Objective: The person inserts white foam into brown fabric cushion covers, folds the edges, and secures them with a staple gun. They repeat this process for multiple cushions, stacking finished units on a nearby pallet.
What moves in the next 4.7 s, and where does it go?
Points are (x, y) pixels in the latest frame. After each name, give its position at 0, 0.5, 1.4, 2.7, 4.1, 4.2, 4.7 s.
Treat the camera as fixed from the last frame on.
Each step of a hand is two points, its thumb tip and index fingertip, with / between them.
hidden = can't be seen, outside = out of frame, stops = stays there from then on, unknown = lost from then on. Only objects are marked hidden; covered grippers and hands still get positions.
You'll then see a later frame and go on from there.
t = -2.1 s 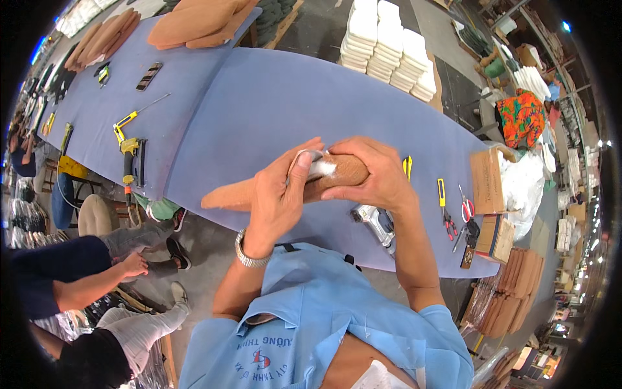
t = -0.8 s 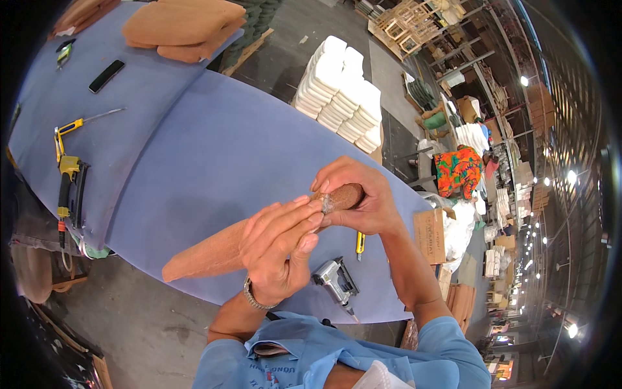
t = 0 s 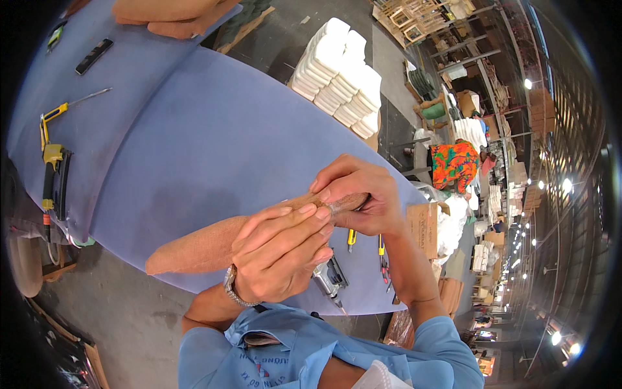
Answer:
brown fabric cushion: (255, 236) (252, 242) (259, 258) (295, 224) (306, 222) stops
left hand: (325, 246)/(325, 231) (329, 263)/(328, 247) (332, 290)/(332, 278) (339, 239)/(336, 235) (340, 223)/(341, 212) (332, 219)/(334, 207) (331, 204)/(331, 197)
right hand: (318, 225)/(323, 199) (320, 241)/(326, 220) (324, 265)/(326, 222) (338, 227)/(334, 212) (334, 227)/(331, 209) (333, 225)/(331, 207) (332, 220)/(333, 204)

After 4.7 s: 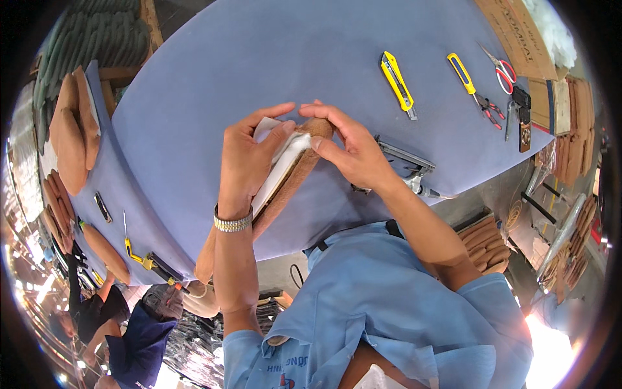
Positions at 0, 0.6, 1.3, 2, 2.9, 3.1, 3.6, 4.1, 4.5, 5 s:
brown fabric cushion: (264, 194) (262, 200) (263, 197) (261, 204) (259, 208) (271, 198) (284, 198) (270, 209) (282, 204) (283, 205)
left hand: (291, 124)/(291, 107) (295, 139)/(302, 121) (299, 128)/(293, 127) (297, 127)/(290, 127) (296, 140)/(299, 120) (295, 139)/(297, 123) (318, 156)/(314, 122) (331, 165)/(329, 135) (323, 182)/(332, 149) (322, 182)/(333, 154)
right hand: (313, 143)/(303, 113) (319, 141)/(309, 111) (313, 138)/(304, 111) (311, 140)/(320, 135) (318, 140)/(316, 132) (316, 144)/(307, 129) (318, 137)/(322, 125) (337, 162)/(333, 148) (350, 156)/(355, 136) (338, 161)/(341, 135)

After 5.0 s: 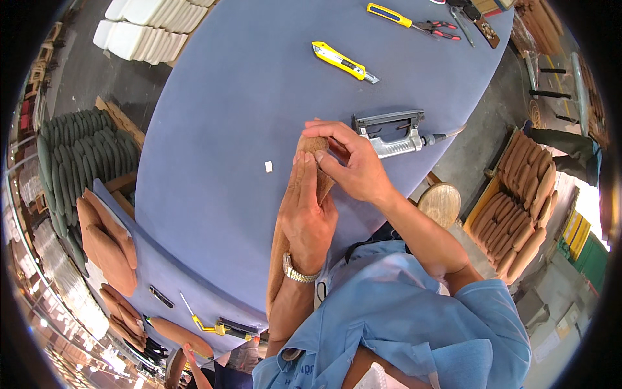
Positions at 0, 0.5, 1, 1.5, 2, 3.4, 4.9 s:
silver pneumatic staple gun: (391, 137) (391, 137) (395, 148) (378, 174) (378, 178) (371, 179) (357, 171)
left hand: (319, 182)/(309, 152) (320, 185)/(309, 158) (320, 183)/(312, 159) (318, 186)/(312, 160) (318, 186)/(312, 160) (319, 185)/(301, 144) (313, 183)/(294, 144)
right hand: (319, 156)/(308, 133) (401, 165)/(387, 139) (396, 173)/(379, 138) (379, 189)/(362, 149) (379, 193)/(363, 155) (374, 192)/(359, 152) (367, 190)/(353, 156)

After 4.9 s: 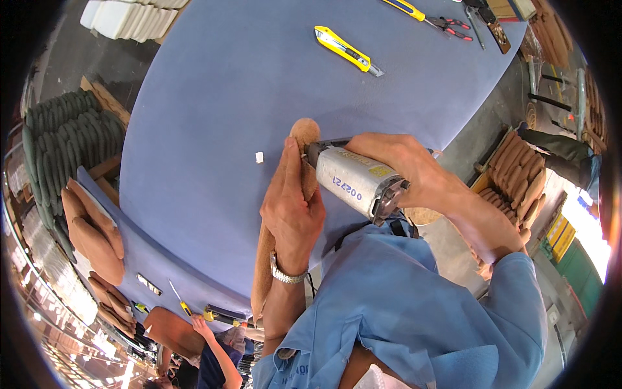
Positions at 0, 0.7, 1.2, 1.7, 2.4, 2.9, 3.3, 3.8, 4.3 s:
brown fabric cushion: (280, 209) (280, 211) (281, 218) (291, 228) (326, 224) (329, 203) (282, 231) (301, 207) (308, 214)
silver pneumatic staple gun: (358, 178) (361, 169) (360, 168) (417, 127) (430, 100) stops
left hand: (307, 182)/(290, 141) (307, 179)/(292, 137) (309, 176)/(296, 138) (322, 176)/(305, 149) (377, 190)/(375, 165) (288, 263)/(294, 253) (289, 286)/(266, 280) (318, 253)/(282, 247) (351, 195)/(307, 167)
right hand: (366, 197)/(355, 161) (366, 190)/(351, 153) (365, 186)/(351, 154) (423, 148)/(414, 117) (359, 118)/(338, 129) (343, 111)/(341, 116) (278, 107)/(275, 110) (303, 101)/(300, 110) (320, 96)/(309, 101)

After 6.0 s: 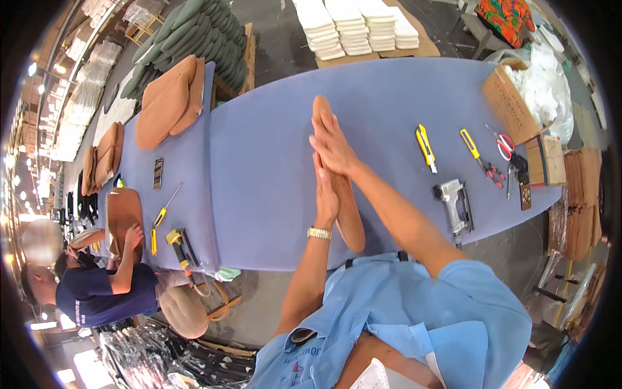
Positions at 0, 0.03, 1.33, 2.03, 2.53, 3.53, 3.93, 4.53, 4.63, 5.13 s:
brown fabric cushion: (336, 175) (336, 176) (284, 206) (316, 192) (306, 198) (301, 242) (307, 298) (364, 383) outside outside
left hand: (322, 164)/(320, 150) (318, 164)/(318, 150) (246, 258)/(258, 241) (326, 236)/(336, 228) (266, 238)/(278, 235) (297, 219)/(320, 220) (323, 273)/(340, 273) (379, 368)/(383, 365) (385, 374)/(386, 373) outside
right hand: (311, 140)/(316, 116) (310, 137)/(316, 114) (327, 214)/(318, 209) (365, 199)/(350, 203) (318, 226)/(324, 210) (292, 332)/(319, 307) (289, 374)/(318, 368) outside outside outside

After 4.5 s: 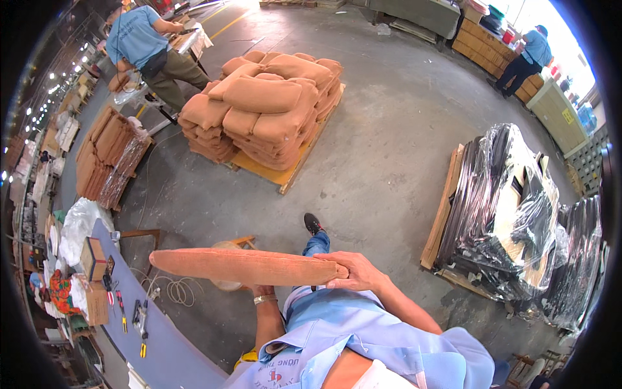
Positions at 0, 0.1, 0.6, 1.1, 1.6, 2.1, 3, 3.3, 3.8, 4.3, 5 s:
brown fabric cushion: (249, 266) (254, 245) (260, 164) (307, 84) (365, 52) (343, 40) (294, 48) (294, 48) (294, 48) hidden hidden
brown fabric cushion: (262, 94) (262, 94) (262, 94) (262, 94) (262, 94) (262, 98) (273, 76) (284, 64) (301, 42) (296, 73) hidden
left hand: (232, 266)/(243, 249) (239, 244)/(252, 229) (244, 171)/(259, 158) (279, 106)/(293, 103) (311, 104)/(318, 112) (279, 122)/(288, 132) (293, 86)/(290, 100) (306, 71)/(300, 81) (323, 44)/(317, 52) (353, 128)/(352, 136) (365, 182)/(364, 187)
right hand: (325, 290)/(316, 254) (329, 269)/(322, 233) (326, 189)/(324, 162) (359, 112)/(358, 110) (402, 77)/(402, 80) (375, 58)/(378, 61) (335, 81)/(334, 86) (328, 52)/(327, 59) (310, 26)/(306, 30) (342, 79)/(346, 82) (302, 146)/(303, 149)

